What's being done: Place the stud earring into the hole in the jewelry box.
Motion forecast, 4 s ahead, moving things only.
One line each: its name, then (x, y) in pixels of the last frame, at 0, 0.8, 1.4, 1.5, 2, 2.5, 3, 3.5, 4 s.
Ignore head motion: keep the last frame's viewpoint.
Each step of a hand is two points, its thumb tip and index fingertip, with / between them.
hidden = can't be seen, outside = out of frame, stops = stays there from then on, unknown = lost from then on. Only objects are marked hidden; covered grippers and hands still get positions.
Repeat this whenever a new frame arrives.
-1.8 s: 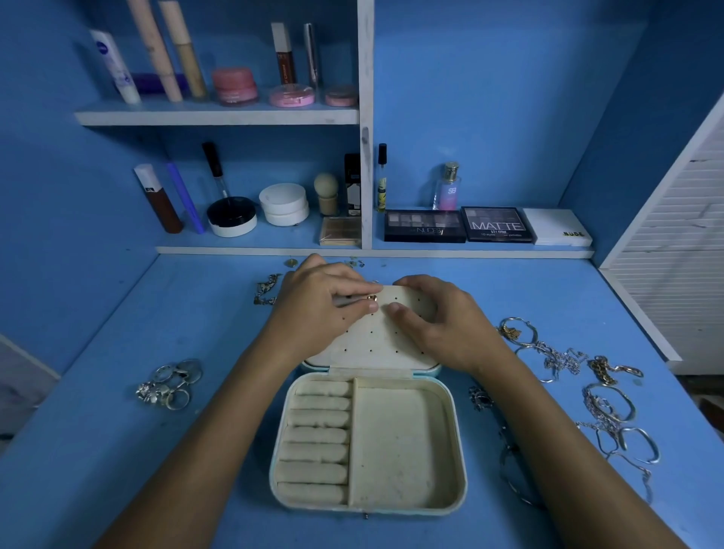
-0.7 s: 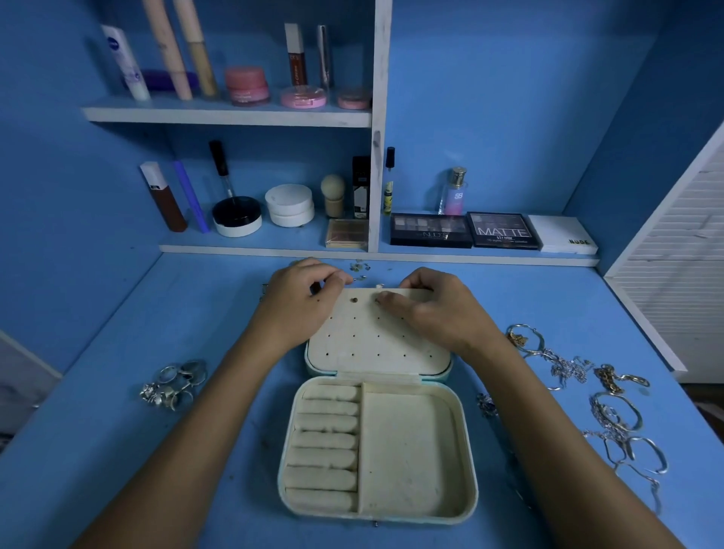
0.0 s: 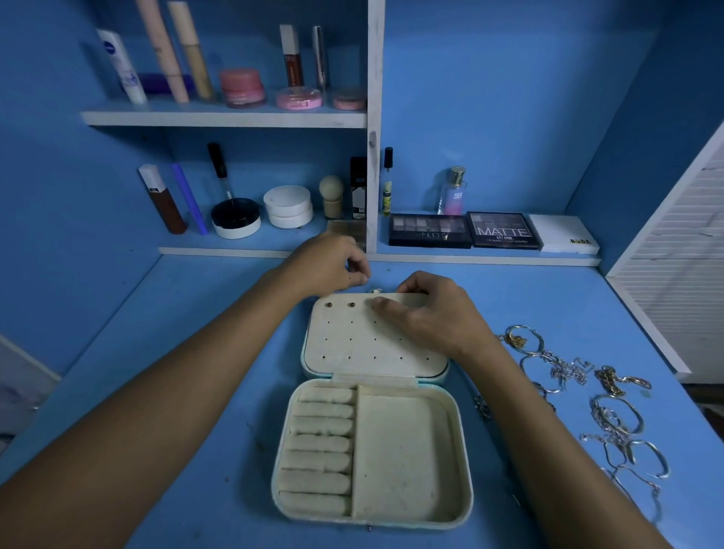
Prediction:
cream perforated earring panel of the jewelry box: (374, 335) (375, 331) (369, 343) (367, 355) (373, 396) (373, 404) (374, 407) (374, 416) (373, 423)
gold heart stud earring: hidden hidden (375, 327) (374, 346) hidden hidden hidden hidden hidden
tiny earring back: hidden (356, 249) (337, 256) (338, 273) (356, 359) (368, 375) (369, 395) (378, 412) (380, 419)
left hand: (365, 277)/(367, 276) (353, 250)/(355, 251) (330, 259)/(340, 258) (328, 276)/(338, 272) (358, 364)/(361, 359) (368, 379)/(366, 373) (369, 397)/(370, 390) (375, 410)/(378, 409) (379, 414)/(379, 417)
right hand: (374, 295)/(398, 301) (374, 294)/(401, 292) (377, 329)/(412, 324) (379, 346)/(410, 343) (389, 404)/(409, 398) (388, 413)/(410, 409) stops

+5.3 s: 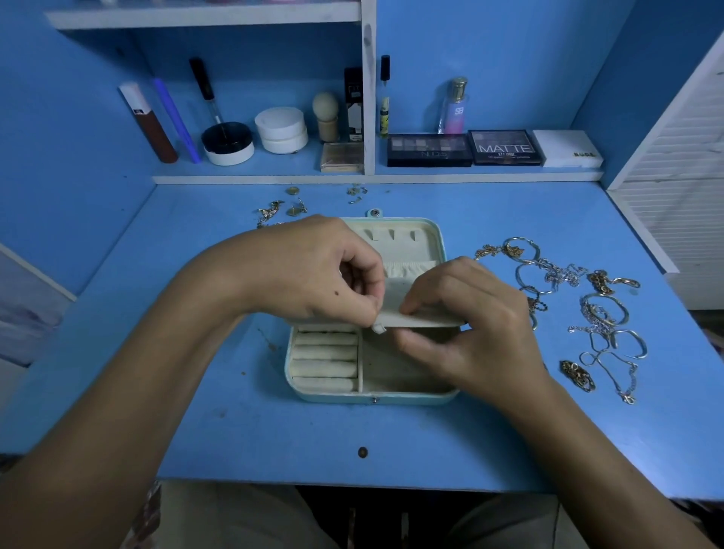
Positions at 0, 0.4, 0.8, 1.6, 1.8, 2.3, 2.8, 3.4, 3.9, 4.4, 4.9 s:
cream perforated earring panel of the jewelry box: (387, 312) (375, 275) (374, 236) (376, 247) (380, 253) (381, 256) (383, 258) (382, 259) (382, 257) (382, 252) (390, 254)
gold heart stud earring: hidden hidden hidden (260, 224) (260, 224) (260, 224) (260, 224) (264, 224) (274, 201) (337, 193) (409, 208)
left hand: (374, 308)/(378, 313) (338, 216)/(347, 261) (279, 196)/(310, 216) (312, 247)/(319, 230) (315, 252)/(322, 236) (304, 244)/(315, 244) (253, 213)/(259, 207) (266, 230)/(266, 226) (270, 210)/(280, 205) (330, 199)/(339, 195) (400, 217)/(409, 215)
right hand: (400, 300)/(412, 305) (390, 273)/(413, 274) (390, 211)/(416, 193) (403, 218)/(407, 207) (402, 221)/(409, 217) (403, 223)/(413, 219) (407, 222)/(413, 220) (407, 223)/(414, 222) (407, 221)/(412, 217) (437, 212)/(413, 203) (435, 208)/(418, 193)

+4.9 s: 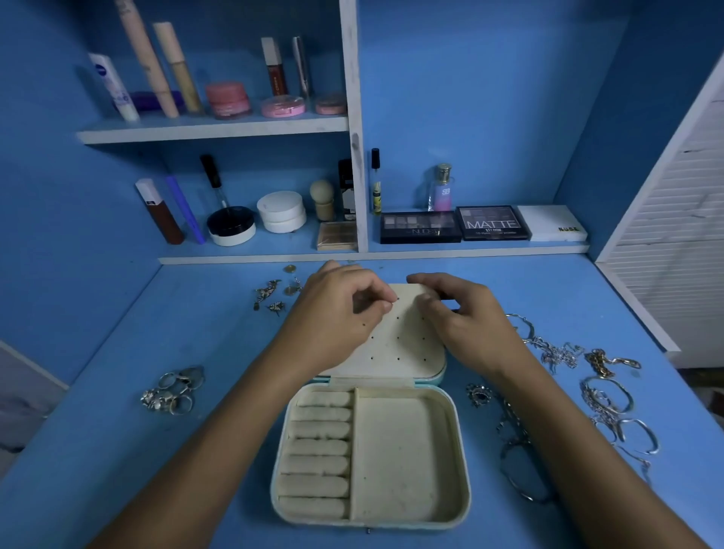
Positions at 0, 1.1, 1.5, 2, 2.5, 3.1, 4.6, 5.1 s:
cream perforated earring panel of the jewelry box: (381, 337) (382, 340) (382, 339) (371, 333) (371, 334) (372, 335) (369, 337) (369, 383)
gold heart stud earring: (395, 300) (398, 303) (398, 300) (395, 299) hidden hidden (400, 316) hidden
tiny earring back: hidden hidden hidden hidden hidden hidden (341, 248) (365, 330)
left hand: (389, 303)/(397, 303) (396, 299)/(398, 283) (397, 295)/(397, 279) (351, 275)/(350, 279) (326, 283)/(338, 289) (350, 275)/(349, 275) (335, 250)/(338, 248) (367, 336)/(361, 329)
right hand: (424, 291)/(406, 277) (423, 296)/(407, 278) (425, 295)/(407, 277) (403, 293)/(404, 282) (397, 296)/(404, 290) (399, 294)/(404, 293) (402, 318)/(414, 300) (411, 386)/(421, 382)

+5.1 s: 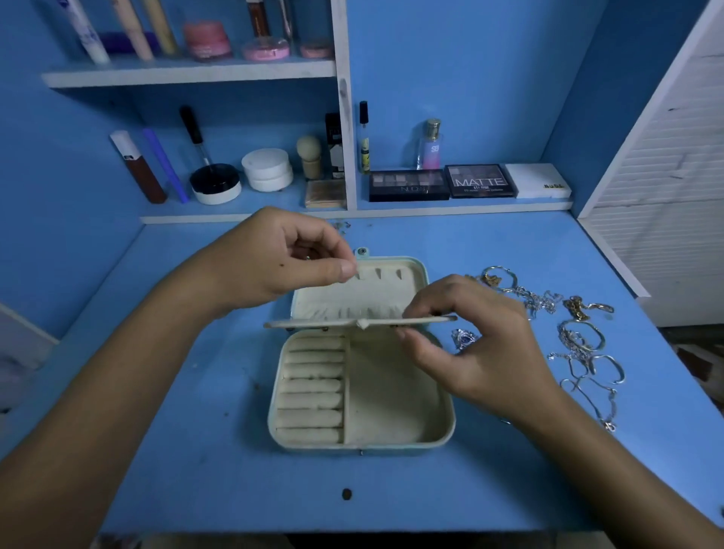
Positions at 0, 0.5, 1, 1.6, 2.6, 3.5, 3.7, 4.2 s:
cream perforated earring panel of the jewelry box: (361, 323) (361, 348) (362, 358) (362, 357) (362, 359) (361, 337) (360, 324) (359, 281)
tiny earring back: (356, 272) (380, 329) (393, 345) (396, 345) (397, 352) hidden hidden hidden
left hand: (358, 276)/(352, 272) (382, 326)/(382, 328) (392, 340)/(396, 341) (396, 341)/(401, 344) (397, 345)/(401, 353) (390, 311)/(392, 312) (336, 256)/(333, 274) (261, 214)/(289, 256)
right hand: (401, 325)/(410, 320) (407, 348)/(418, 343) (415, 351)/(418, 348) (412, 351)/(418, 347) (412, 349)/(418, 346) (410, 335)/(421, 337) (401, 322)/(421, 323) (392, 257)/(414, 252)

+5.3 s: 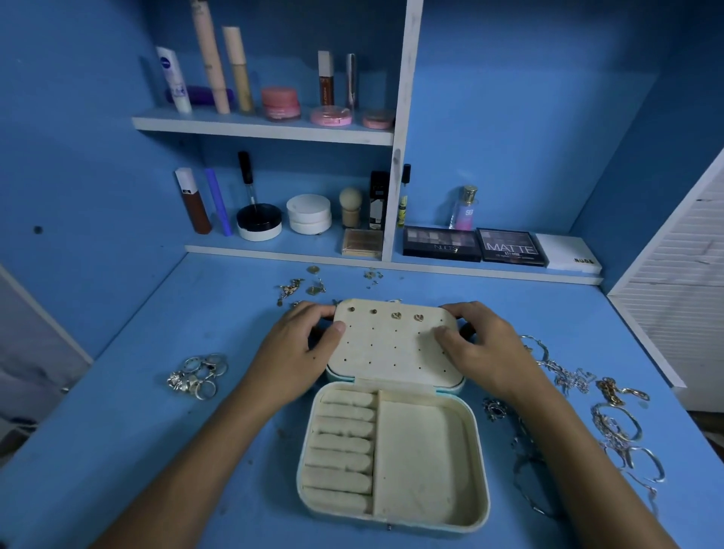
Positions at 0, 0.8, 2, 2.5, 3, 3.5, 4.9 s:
small metal stud earring: (318, 284) (318, 284) (314, 283) (316, 279) (312, 277) (312, 277) (338, 250)
right hand: (440, 324)/(435, 317) (414, 281)/(404, 278) (319, 283)/(318, 284) (326, 276)/(321, 279) (333, 278)/(319, 282) (317, 280)/(318, 276) (352, 253)/(342, 255)

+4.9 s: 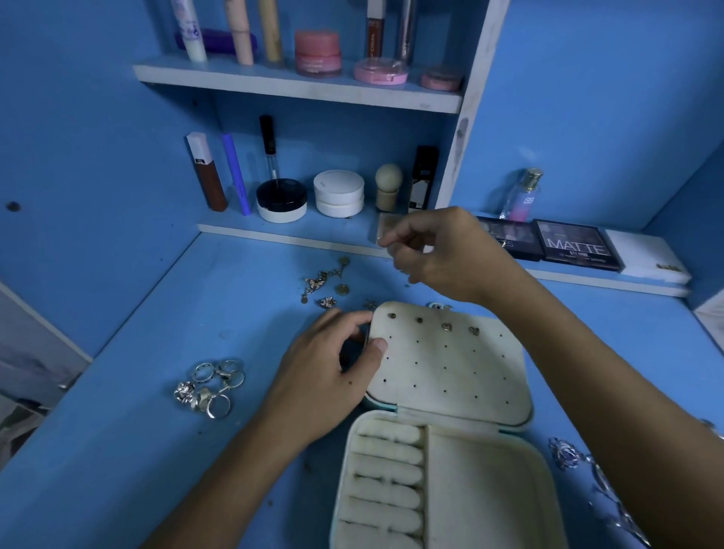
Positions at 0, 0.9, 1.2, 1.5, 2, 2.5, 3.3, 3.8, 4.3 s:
small metal stud earring: (382, 246) (535, 340) (521, 340) (519, 343) (511, 344) (517, 336) hidden hidden hidden
left hand: (380, 340)/(383, 323) (386, 341)/(392, 320) (391, 348)/(391, 296) (385, 347)/(390, 295) (386, 347)/(391, 293) (384, 349)/(388, 295) (380, 341)/(387, 299) (373, 305)/(387, 292) (411, 272)/(412, 273)
right hand: (396, 248)/(384, 250) (538, 340)/(540, 336) (526, 345)/(530, 341) (528, 344)/(525, 340) (516, 343)/(521, 339) (521, 337)/(517, 334) (518, 325)/(507, 313) (505, 324)/(501, 317) (509, 324)/(503, 318)

